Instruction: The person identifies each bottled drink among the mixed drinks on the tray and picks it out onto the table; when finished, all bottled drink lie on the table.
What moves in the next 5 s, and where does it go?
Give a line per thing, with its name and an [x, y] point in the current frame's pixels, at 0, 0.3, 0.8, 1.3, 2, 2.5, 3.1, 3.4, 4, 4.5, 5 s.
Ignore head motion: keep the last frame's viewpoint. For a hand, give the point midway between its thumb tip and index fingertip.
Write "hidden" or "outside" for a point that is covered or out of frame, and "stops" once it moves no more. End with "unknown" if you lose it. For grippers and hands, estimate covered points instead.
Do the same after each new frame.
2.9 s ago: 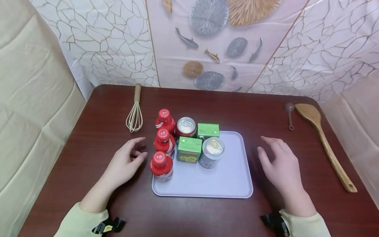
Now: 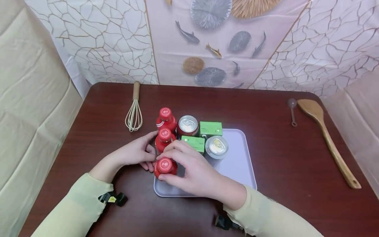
red drink bottle: [166, 169] [165, 171] [171, 176] [182, 178] [194, 179] [204, 180] [213, 180] [218, 180] [234, 165] [253, 143] [265, 126]
right hand: [163, 168] [164, 170] [170, 177] [182, 178] [194, 179] [204, 180] [215, 180] [221, 180] [239, 162] [262, 134] [276, 115]

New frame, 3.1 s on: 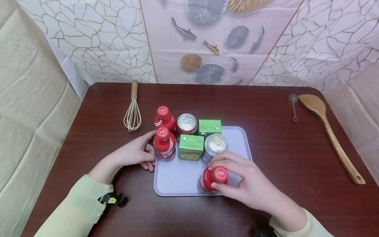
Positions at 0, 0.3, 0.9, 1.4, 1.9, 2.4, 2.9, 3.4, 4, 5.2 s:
red drink bottle: [213, 179] [217, 179] [233, 163] [252, 140] [264, 123] [265, 122] [264, 122] [260, 122] stops
right hand: [214, 179] [220, 179] [239, 160] [262, 131] [276, 111] [277, 111] [275, 107] [261, 102] [192, 129] [164, 140]

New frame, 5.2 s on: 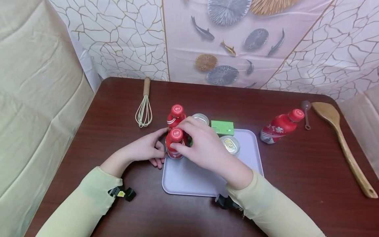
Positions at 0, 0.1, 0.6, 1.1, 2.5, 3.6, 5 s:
red drink bottle: [175, 143] [175, 143] [176, 147] [181, 161] [228, 172] [278, 153] [289, 148]
right hand: [177, 138] [177, 139] [177, 143] [183, 158] [233, 170] [288, 146] [300, 137]

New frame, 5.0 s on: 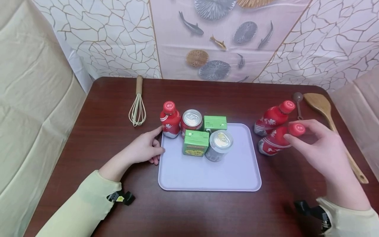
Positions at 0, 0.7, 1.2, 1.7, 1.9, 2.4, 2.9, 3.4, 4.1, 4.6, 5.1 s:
red drink bottle: [171, 120] [171, 120] [171, 120] [171, 120] [171, 120] [170, 121] [170, 123] [169, 123] [173, 137] [188, 166] [219, 169]
right hand: [292, 129] [272, 111] [224, 108] [186, 111] [178, 110] [173, 113] [171, 115] [170, 116] [172, 133] [189, 166] [226, 167]

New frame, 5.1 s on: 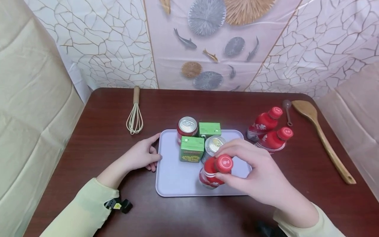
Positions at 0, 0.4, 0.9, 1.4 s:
red drink bottle: [214, 172] [240, 171] [268, 169] [277, 167]
right hand: [220, 167] [248, 164] [279, 160] [288, 157]

